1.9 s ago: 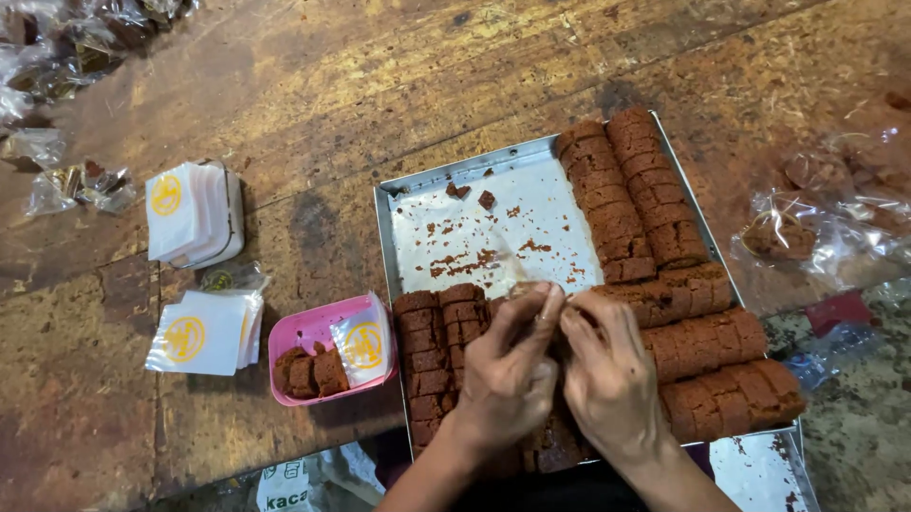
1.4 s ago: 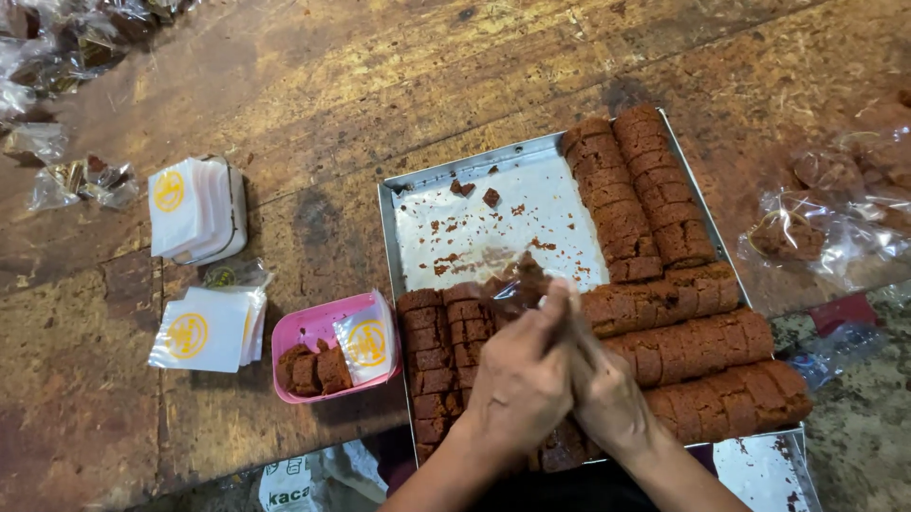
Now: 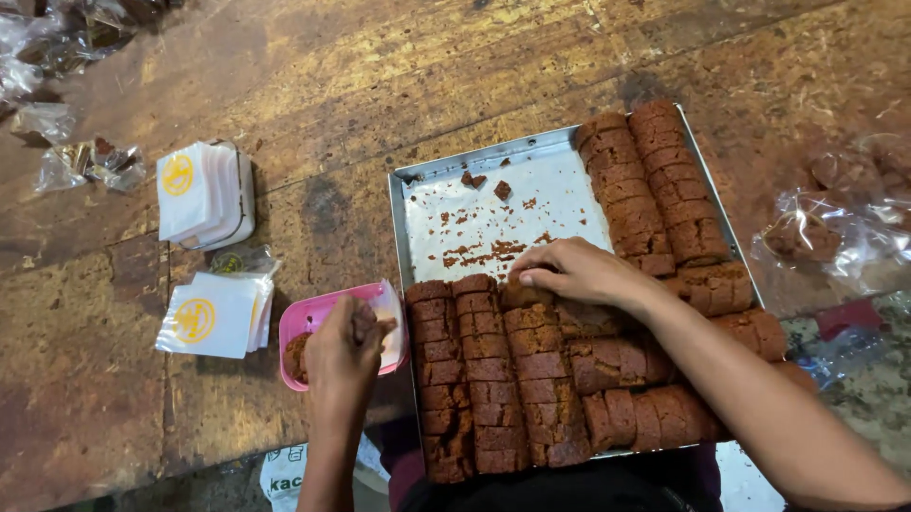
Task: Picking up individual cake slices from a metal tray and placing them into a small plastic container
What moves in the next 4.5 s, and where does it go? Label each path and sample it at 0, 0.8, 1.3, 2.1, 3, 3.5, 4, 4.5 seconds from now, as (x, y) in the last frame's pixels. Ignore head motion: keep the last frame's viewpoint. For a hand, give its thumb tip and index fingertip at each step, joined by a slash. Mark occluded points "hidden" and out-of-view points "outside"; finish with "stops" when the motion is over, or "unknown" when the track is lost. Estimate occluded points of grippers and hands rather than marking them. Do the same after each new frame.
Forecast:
brown cake slice: (524, 290) (559, 301) (555, 325) hidden hidden hidden hidden hidden
brown cake slice: (474, 284) (474, 284) (474, 284) (474, 284) (525, 328) (519, 316) (599, 288) hidden
brown cake slice: (427, 292) (427, 292) (427, 292) (427, 292) (427, 292) (427, 292) (427, 292) (431, 262)
clear plastic wrapper with yellow logo: (384, 327) (473, 302) (479, 294) hidden hidden hidden hidden hidden
clear plastic wrapper with yellow logo: hidden (388, 334) (388, 334) (388, 334) (449, 273) (502, 274) (603, 279) hidden
left hand: (395, 322)/(365, 333) (527, 344)/(532, 276) (513, 345)/(538, 290) (377, 316)/(366, 269) (464, 309)/(470, 275) (506, 334)/(518, 272) (507, 325)/(512, 299) (388, 326)/(368, 332)
right hand: (522, 279)/(509, 279) (556, 338)/(564, 265) (562, 330)/(541, 285) (666, 107)/(685, 71) (546, 370)/(519, 292) (537, 347)/(516, 316) (588, 262)/(578, 283) (425, 268)/(418, 247)

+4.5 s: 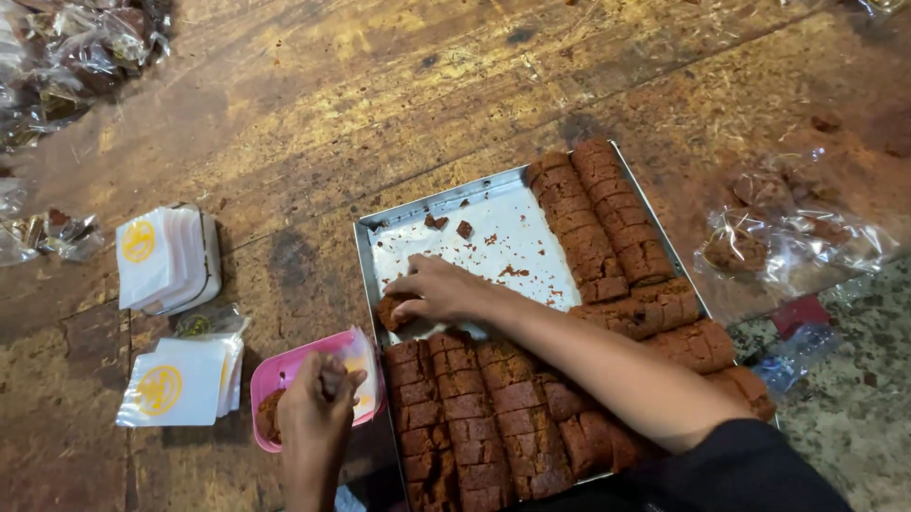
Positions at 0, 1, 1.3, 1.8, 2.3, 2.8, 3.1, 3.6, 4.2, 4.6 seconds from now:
brown cake slice: (396, 310) (441, 363) (467, 333) hidden hidden hidden hidden hidden hidden hidden
brown cake slice: hidden hidden hidden (495, 350) (466, 298) (477, 345) (499, 311) hidden hidden hidden
clear plastic wrapper with yellow logo: (357, 373) (433, 309) (487, 301) hidden hidden hidden hidden hidden hidden hidden
clear plastic wrapper with yellow logo: hidden (334, 383) (334, 383) (334, 383) (342, 377) (403, 313) (477, 304) hidden hidden hidden
clear plastic wrapper with yellow logo: hidden hidden hidden hidden hidden (332, 383) (332, 383) (332, 383) (342, 380) (347, 361)
left hand: (362, 375)/(342, 383) (461, 352)/(458, 295) (510, 354)/(504, 322) (356, 383)/(348, 334) (346, 400)/(362, 348) (462, 366)/(465, 289) (516, 374)/(526, 331) (354, 385)/(340, 334) (328, 397)/(350, 348) (355, 365)/(363, 342)
right hand: (394, 314)/(386, 293) (486, 368)/(469, 333) (493, 335)/(490, 318) (478, 301)/(448, 285) (467, 277)/(451, 263) (503, 361)/(478, 322) (497, 339)/(499, 314) (516, 338)/(498, 301) (485, 353)/(461, 328) (479, 356)/(456, 317)

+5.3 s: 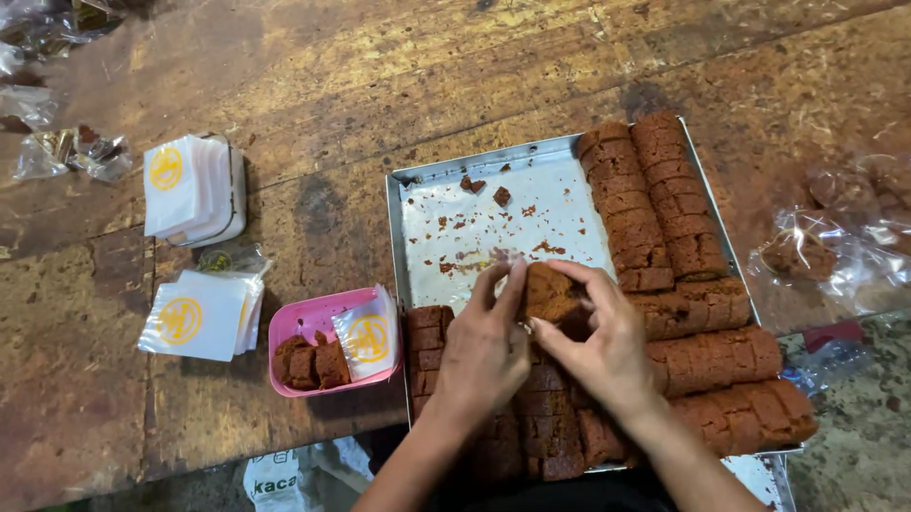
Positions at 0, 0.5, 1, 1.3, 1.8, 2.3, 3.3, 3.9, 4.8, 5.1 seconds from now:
brown cake slice: (549, 294) (543, 286) (548, 304) (537, 321) hidden hidden hidden hidden hidden hidden
brown cake slice: (478, 332) (478, 332) (478, 332) (478, 332) (478, 332) (482, 322) (531, 336) (525, 307) hidden hidden
clear plastic wrapper with yellow logo: (481, 266) (535, 268) (548, 300) (538, 317) hidden hidden hidden hidden hidden hidden
clear plastic wrapper with yellow logo: (367, 338) (367, 338) (367, 338) (367, 338) (367, 338) (386, 328) (473, 267) (466, 285) hidden hidden
clear plastic wrapper with yellow logo: hidden hidden hidden hidden hidden hidden (368, 346) (368, 346) (368, 346) (385, 338)
left hand: (502, 334)/(523, 257) (543, 345)/(574, 292) (517, 313)/(508, 272) (524, 315)/(517, 285) (350, 304)/(340, 280) (381, 329)/(383, 310) (502, 335)/(523, 288) (506, 342)/(519, 281) (388, 320)/(364, 284) (390, 330)/(364, 337)
right hand: (536, 328)/(553, 266) (544, 307)/(542, 298) (545, 327)/(559, 268) (544, 337)/(527, 309) outside (465, 326)/(451, 299) (547, 332)/(526, 303) (557, 318)/(533, 278) (661, 97)/(669, 96) (432, 319)/(419, 308)

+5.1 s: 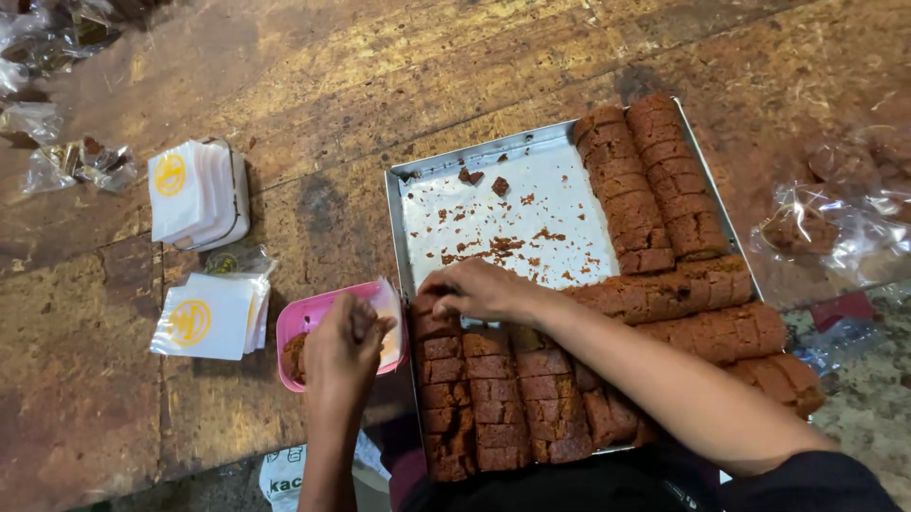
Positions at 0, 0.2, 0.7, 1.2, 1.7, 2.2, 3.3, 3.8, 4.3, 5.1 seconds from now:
brown cake slice: (430, 304) (455, 281) (507, 293) (537, 288) hidden hidden hidden hidden hidden hidden
brown cake slice: hidden (436, 328) (436, 328) (436, 328) (436, 328) (482, 273) (522, 300) (726, 126) hidden hidden
brown cake slice: hidden hidden hidden hidden hidden (531, 336) (531, 336) (531, 336) (525, 330) (543, 279)
clear plastic wrapper with yellow logo: (384, 324) (377, 326) (474, 271) (539, 280) hidden hidden hidden hidden hidden hidden
clear plastic wrapper with yellow logo: hidden hidden (379, 336) (379, 336) (379, 336) (380, 328) (504, 275) (717, 121) hidden hidden
clear plastic wrapper with yellow logo: hidden hidden hidden hidden hidden hidden (370, 335) (370, 335) (377, 331) (440, 259)
left hand: (393, 322)/(367, 330) (371, 356)/(380, 311) (483, 326)/(480, 253) (524, 342)/(563, 311) (386, 329)/(372, 278) (366, 346)/(373, 307) (517, 335)/(531, 287) (363, 327)/(367, 271) (382, 330)/(374, 313) (455, 319)/(474, 258)
right hand: (433, 310)/(420, 299) (456, 277)/(441, 255) (503, 332)/(512, 274) (527, 293)/(498, 267) (446, 351)/(431, 305) (491, 262)/(477, 244) (523, 328)/(515, 291) (732, 111)/(703, 136) (530, 338)/(527, 322) (592, 254)/(533, 267)

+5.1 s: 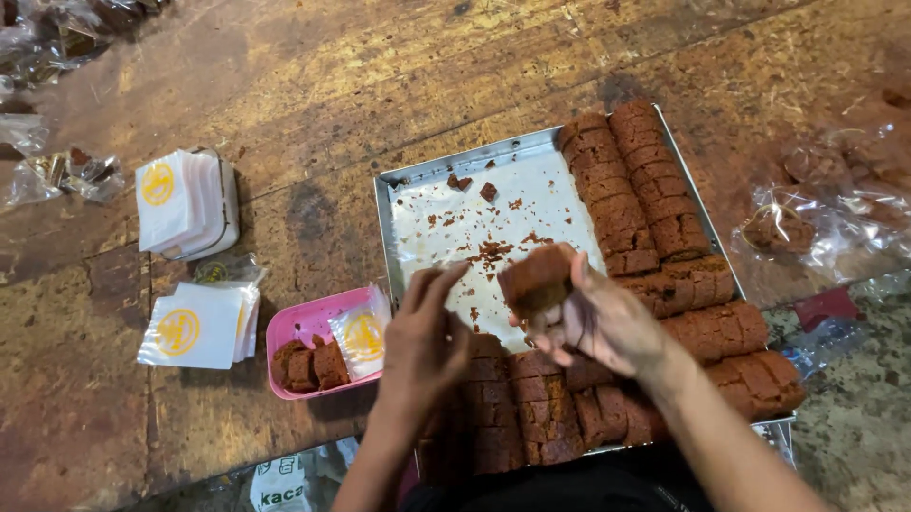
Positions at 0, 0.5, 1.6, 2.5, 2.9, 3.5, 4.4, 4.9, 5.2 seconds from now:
brown cake slice: (535, 280) (529, 294) (635, 237) hidden hidden hidden hidden hidden hidden
brown cake slice: (484, 346) (484, 346) (484, 346) (487, 329) (531, 289) (561, 321) (522, 325) (540, 282) hidden
clear plastic wrapper with yellow logo: (434, 260) (477, 257) (628, 230) hidden hidden hidden hidden hidden hidden
clear plastic wrapper with yellow logo: (363, 336) (363, 336) hidden (373, 327) (370, 330) (478, 268) (470, 256) (535, 265) hidden
left hand: (449, 321)/(467, 261) (507, 323)/(508, 247) (398, 303)/(384, 259) (360, 333)/(360, 313) (359, 360)/(360, 292) (466, 318)/(477, 280) (495, 333)/(506, 278) (530, 342)/(556, 302) (371, 311)/(347, 280)
right hand: (583, 254)/(525, 269) (515, 317)/(539, 274) (666, 210)/(649, 205) (475, 307)/(473, 316) (543, 273)/(527, 256) (554, 286)/(543, 273) (540, 322)/(510, 287) (545, 290)/(534, 247) outside

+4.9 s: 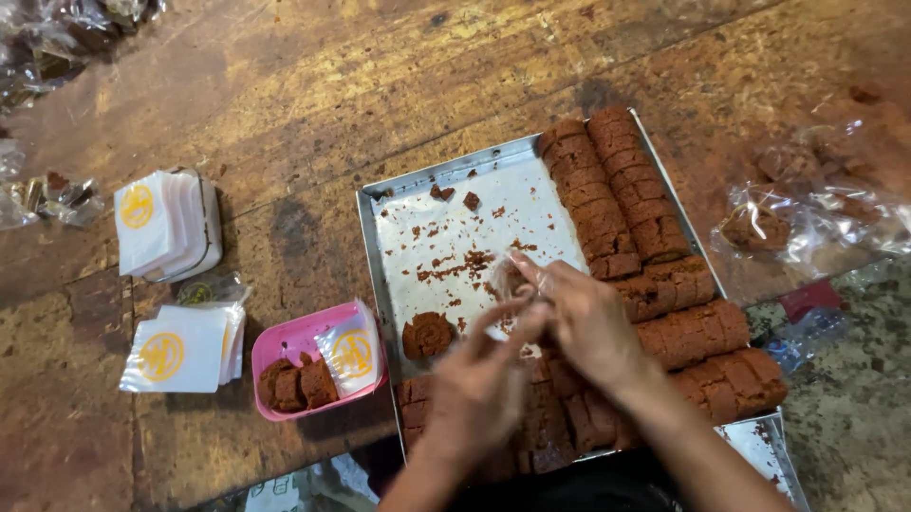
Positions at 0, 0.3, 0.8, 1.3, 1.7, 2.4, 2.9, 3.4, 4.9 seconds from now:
brown cake slice: (427, 336) (427, 336) (425, 344) (440, 327) (496, 303) hidden hidden hidden hidden
brown cake slice: hidden (520, 369) (520, 369) (520, 369) (520, 369) (520, 369) (512, 354) (506, 317) hidden
clear plastic wrapper with yellow logo: (349, 354) (349, 354) (363, 344) (361, 317) (437, 270) hidden hidden hidden hidden
clear plastic wrapper with yellow logo: hidden hidden hidden hidden (352, 350) (352, 350) (358, 348) (377, 338) hidden
left hand: (516, 353)/(539, 313) (358, 327)/(332, 297) (350, 357)/(361, 323) (374, 346)/(387, 309) (479, 339)/(465, 268) (345, 334)/(326, 295) (357, 338)/(350, 341) (391, 341)/(391, 300) (355, 340)/(346, 309)
right hand: (530, 300)/(516, 258) outside (420, 310)/(444, 297) (442, 321)/(427, 300) (495, 340)/(513, 280) (700, 88)/(687, 69) (518, 362)/(512, 343) (524, 316)/(503, 279) (473, 385)/(443, 343)

